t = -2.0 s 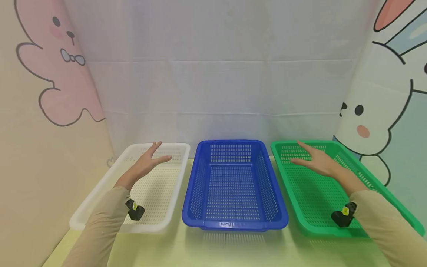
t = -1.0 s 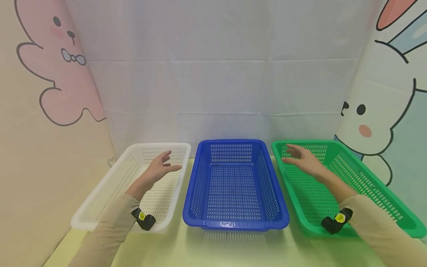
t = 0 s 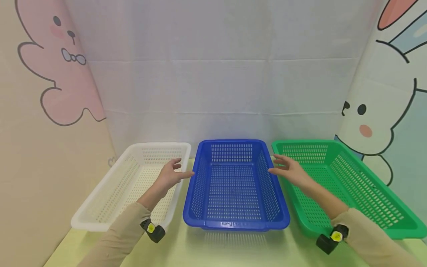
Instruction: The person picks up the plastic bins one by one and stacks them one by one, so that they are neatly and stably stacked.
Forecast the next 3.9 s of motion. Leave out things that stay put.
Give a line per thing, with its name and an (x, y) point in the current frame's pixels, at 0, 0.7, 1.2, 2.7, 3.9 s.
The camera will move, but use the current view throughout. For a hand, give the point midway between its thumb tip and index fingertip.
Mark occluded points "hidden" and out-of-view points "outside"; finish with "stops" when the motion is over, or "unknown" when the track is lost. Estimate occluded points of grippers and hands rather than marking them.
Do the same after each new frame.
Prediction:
blue plastic basket: (234, 185) (234, 185) (234, 186) (235, 183) (227, 166)
left hand: (185, 167) (192, 175) (191, 183) (192, 180) (181, 163)
right hand: (270, 162) (268, 169) (270, 178) (274, 176) (267, 159)

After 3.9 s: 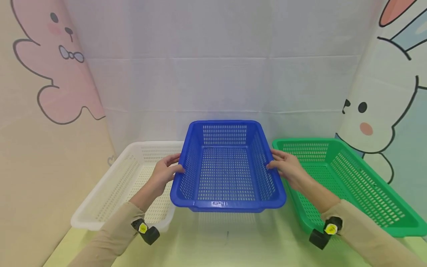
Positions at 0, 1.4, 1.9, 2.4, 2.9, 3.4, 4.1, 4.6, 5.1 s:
blue plastic basket: (227, 165) (204, 153) (205, 153) (199, 156) (199, 156) (197, 157) (186, 154) (185, 153) (177, 153)
left hand: (181, 163) (154, 150) (156, 150) (149, 152) (150, 152) (146, 155) (135, 153) (135, 151) (125, 151)
right hand: (267, 157) (249, 148) (250, 152) (243, 157) (243, 156) (241, 156) (229, 154) (229, 154) (220, 155)

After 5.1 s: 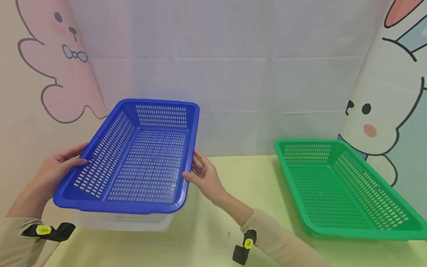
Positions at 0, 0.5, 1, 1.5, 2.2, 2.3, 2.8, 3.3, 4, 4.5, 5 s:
blue plastic basket: (141, 156) (134, 163) (138, 171) (142, 177) (146, 183) (147, 184) (147, 187) stops
white plastic basket: (129, 222) (129, 222) (129, 222) (129, 222) (129, 222) (129, 222) (129, 222) (129, 222) (129, 222) (129, 222) (135, 232)
left hand: (86, 151) (83, 157) (90, 165) (98, 174) (103, 182) (103, 183) (103, 185) stops
right hand: (185, 160) (180, 165) (180, 171) (183, 174) (186, 181) (186, 181) (185, 183) (184, 185) stops

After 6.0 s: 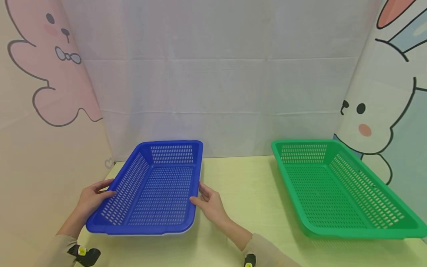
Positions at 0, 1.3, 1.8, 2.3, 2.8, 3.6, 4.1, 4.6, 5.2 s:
blue plastic basket: (155, 188) (167, 185) (173, 183) (177, 183) (184, 182) (192, 181) stops
white plastic basket: (141, 235) (155, 231) (162, 229) (168, 229) (176, 228) (185, 227) stops
left hand: (113, 187) (125, 184) (130, 183) (135, 183) (142, 182) (150, 181) (152, 180) (148, 168) (192, 149)
right hand: (194, 188) (206, 186) (211, 185) (216, 184) (223, 184) (231, 183) (234, 184) (241, 184) (266, 168)

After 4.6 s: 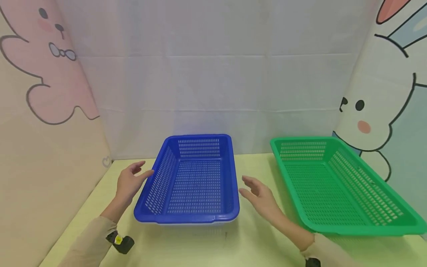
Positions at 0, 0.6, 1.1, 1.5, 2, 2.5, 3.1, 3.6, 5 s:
green plastic basket: (330, 185) (330, 185) (330, 185) (330, 185) (330, 185) (330, 185) (329, 185) (329, 186) (308, 171)
left hand: (147, 167) (191, 147) (237, 146) (265, 154) (284, 169) (288, 180) (293, 187) (292, 189) (269, 174)
right hand: (240, 182) (265, 166) (293, 155) (314, 154) (341, 159) (368, 171) (380, 183) (381, 183) (351, 163)

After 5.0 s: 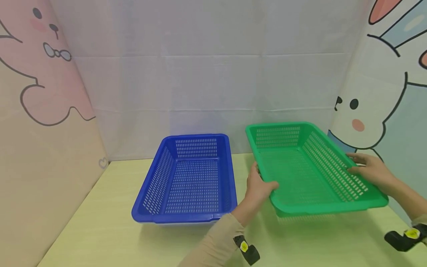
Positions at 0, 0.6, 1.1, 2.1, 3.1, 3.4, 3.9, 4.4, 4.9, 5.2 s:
green plastic basket: (304, 168) (291, 162) (282, 159) (261, 150) (227, 150) (218, 150) (201, 154) (193, 155) (191, 163) (190, 169)
left hand: (266, 173) (253, 166) (238, 164) (210, 151) (176, 152) (166, 153) (150, 155) (142, 158) (144, 165) (145, 169)
right hand: (346, 161) (334, 155) (324, 149) (304, 136) (277, 143) (268, 144) (246, 148) (236, 150) (232, 160) (230, 164)

